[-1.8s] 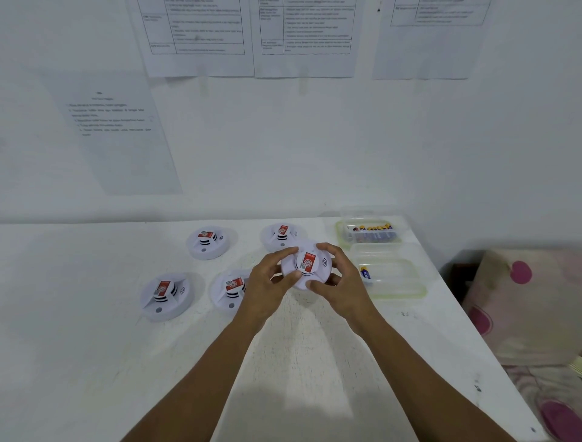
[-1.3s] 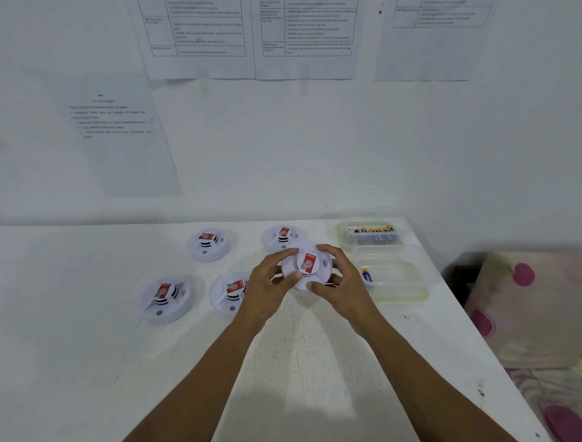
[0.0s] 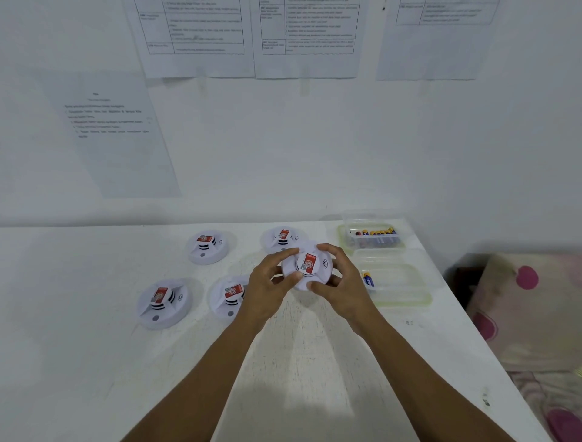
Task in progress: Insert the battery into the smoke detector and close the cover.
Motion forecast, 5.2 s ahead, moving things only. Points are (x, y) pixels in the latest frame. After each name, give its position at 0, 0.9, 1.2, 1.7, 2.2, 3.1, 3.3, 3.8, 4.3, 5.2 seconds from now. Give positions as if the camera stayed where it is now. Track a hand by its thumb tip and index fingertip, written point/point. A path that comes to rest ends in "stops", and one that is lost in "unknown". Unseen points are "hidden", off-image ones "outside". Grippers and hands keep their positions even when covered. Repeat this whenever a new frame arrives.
white round smoke detector: (306, 266) (308, 268) (309, 268) (308, 269) (307, 271) (308, 272) (308, 272) (307, 272) (308, 275) (307, 291)
left hand: (302, 268)/(296, 248) (303, 274)/(295, 250) (304, 275)/(295, 250) (303, 275)/(295, 251) (302, 274)/(291, 250) (303, 275)/(291, 252) (302, 276)/(292, 253) (302, 277)/(292, 253) (304, 280)/(293, 256) (301, 292)/(297, 277)
right hand: (306, 282)/(316, 249) (312, 276)/(318, 254) (314, 275)/(319, 253) (314, 275)/(319, 253) (315, 278)/(318, 256) (316, 278)/(319, 256) (315, 279)/(318, 258) (314, 279)/(317, 257) (314, 281)/(318, 259) (315, 293)/(315, 276)

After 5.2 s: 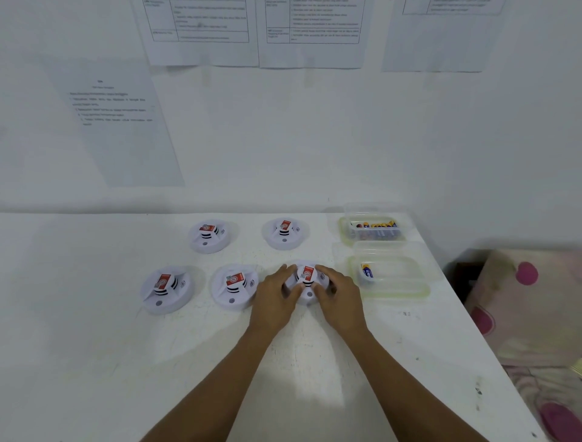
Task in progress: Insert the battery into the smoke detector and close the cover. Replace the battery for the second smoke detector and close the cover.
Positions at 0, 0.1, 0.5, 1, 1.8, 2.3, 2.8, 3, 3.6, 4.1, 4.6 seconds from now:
white round smoke detector: (235, 286) (235, 286) (235, 286) (234, 283) (205, 282) (187, 261) (199, 258) (209, 253) (205, 253) (233, 264) (316, 264)
white plastic cover plate: hidden hidden hidden hidden (221, 282) (251, 282) (250, 291) stops
dark blue AA battery: hidden hidden hidden hidden hidden (200, 267) (212, 262) (222, 256) (214, 260) (247, 265) (384, 264)
red AA battery: hidden hidden hidden hidden hidden (201, 273) (212, 270) (224, 264) (221, 265) (243, 279) (321, 277)
left hand: (301, 281)/(298, 267) (303, 281)/(298, 270) (290, 283)/(279, 262) (261, 286)/(254, 269) (206, 253)/(224, 251) (176, 240)/(198, 232) (188, 237)/(208, 228) (200, 233)/(217, 224) (196, 234)/(211, 226) (223, 243)/(241, 235) (300, 242)/(313, 234)
right hand: (315, 283)/(315, 266) (315, 283)/(316, 269) (320, 283)/(321, 272) (290, 297)/(277, 297) (202, 294)/(214, 264) (260, 267)/(251, 267) (226, 263)/(227, 248) (212, 266)/(222, 246) (203, 267)/(219, 253) (245, 266)/(248, 260) (382, 252)/(383, 254)

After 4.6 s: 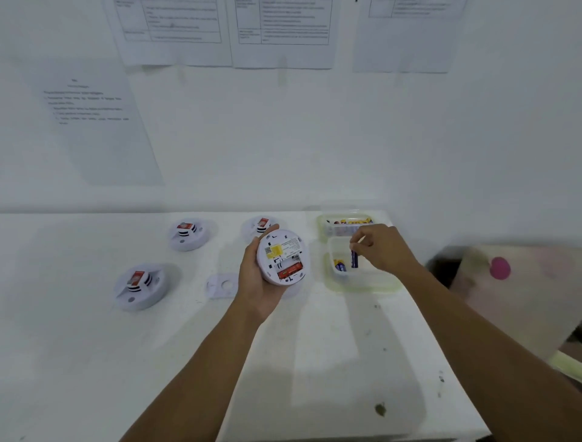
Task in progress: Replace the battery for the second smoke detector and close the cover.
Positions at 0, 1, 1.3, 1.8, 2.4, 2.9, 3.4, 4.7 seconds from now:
white round smoke detector: (283, 257) (305, 242) (301, 239) (309, 239) (299, 237) (297, 225) (297, 223) (290, 218)
dark blue AA battery: (355, 258) hidden hidden (347, 266) stops
red AA battery: (290, 271) (312, 255) (309, 252) (341, 243) (353, 266) stops
left hand: (268, 236)/(283, 229) (287, 223)/(302, 216) (281, 221)/(296, 212) (291, 220)/(305, 214) (280, 218)/(297, 213) (280, 209)/(297, 204) (279, 208)/(295, 202) (270, 202)/(286, 197)
right hand: (352, 247)/(353, 249) (327, 250)/(319, 249) (323, 244)/(319, 248) (348, 235)/(348, 231) (363, 258)/(358, 256) (343, 217)/(340, 215) (335, 221)/(331, 219) (341, 214)/(336, 211)

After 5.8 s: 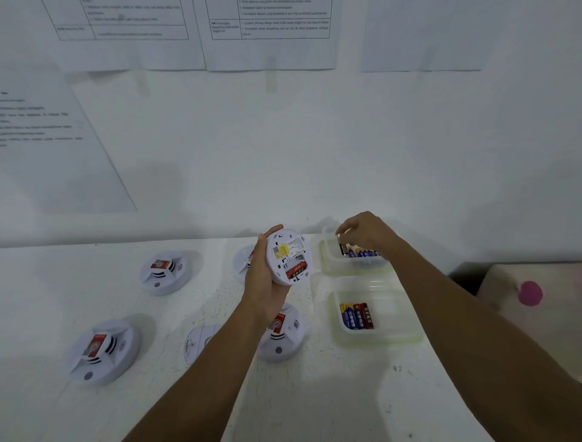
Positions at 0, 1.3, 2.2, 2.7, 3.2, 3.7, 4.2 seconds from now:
white round smoke detector: (289, 257) (230, 311) (138, 317) (190, 323) (190, 315) (180, 317) (185, 316)
white plastic cover plate: (200, 343) hidden (211, 328) (197, 323) (190, 318) (185, 316) hidden
red AA battery: (296, 270) (229, 336) (148, 334) hidden hidden hidden hidden
black AA battery: hidden (240, 315) (144, 324) hidden hidden hidden hidden
left hand: (267, 238)/(285, 230) (206, 289)/(231, 270) (102, 298)/(140, 281) (163, 296)/(195, 288) (162, 292)/(196, 279) (162, 293)/(185, 280) (152, 288)/(170, 274)
right hand: (341, 240)/(338, 237) (224, 324)/(264, 290) (194, 339)/(207, 303) (186, 318)/(205, 282) (165, 331)/(186, 297) (163, 318)/(185, 295) (194, 308)/(212, 270)

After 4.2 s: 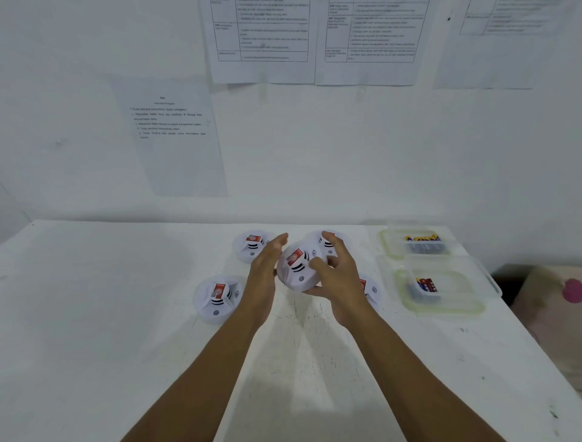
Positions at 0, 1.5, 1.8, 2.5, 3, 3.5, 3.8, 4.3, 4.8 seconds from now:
white round smoke detector: (301, 265) (298, 277) (297, 277) (293, 280) (293, 282) (293, 286) stops
left hand: (281, 241)/(289, 234) (289, 281)/(286, 258) (288, 277)/(284, 256) (285, 281)/(283, 260) (283, 283)/(283, 261) (283, 287)/(282, 265) (284, 293)/(282, 268) stops
right hand: (310, 259)/(321, 233) (298, 291)/(310, 260) (301, 284)/(310, 259) (304, 281)/(306, 264) (304, 284)/(306, 265) (303, 288)/(306, 268) (304, 291)/(307, 271) (304, 295)/(308, 272) (301, 294)/(305, 271)

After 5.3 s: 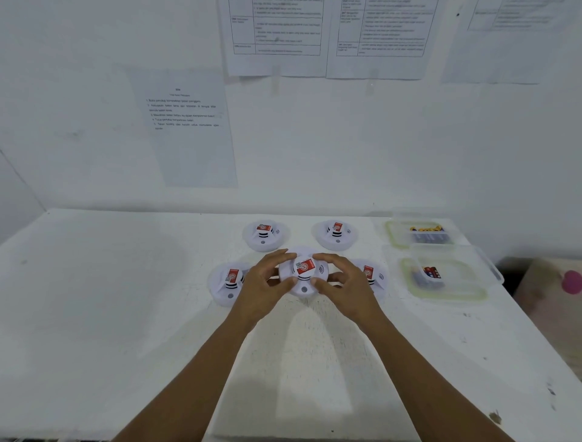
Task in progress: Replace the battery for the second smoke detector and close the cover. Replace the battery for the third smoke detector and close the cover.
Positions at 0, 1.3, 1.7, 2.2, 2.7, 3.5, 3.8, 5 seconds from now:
white round smoke detector: (230, 283) (230, 283) (238, 284) (231, 271) (214, 277) (185, 274) (195, 269) (214, 258)
white plastic cover plate: hidden hidden hidden (239, 271) (220, 277) (245, 279) (242, 282) hidden
left hand: (296, 276)/(293, 252) (298, 280)/(290, 264) (259, 295)/(255, 276) (221, 246)/(245, 248) (216, 250)/(234, 254) (175, 255)/(193, 245) (184, 249)/(202, 239) (206, 240)/(222, 230)
right hand: (312, 278)/(316, 256) (309, 281)/(314, 269) (309, 284)/(307, 265) (233, 280)/(239, 259) (208, 290)/(222, 265) (261, 261)/(254, 263) (247, 256)/(245, 252) (210, 271)/(233, 257)

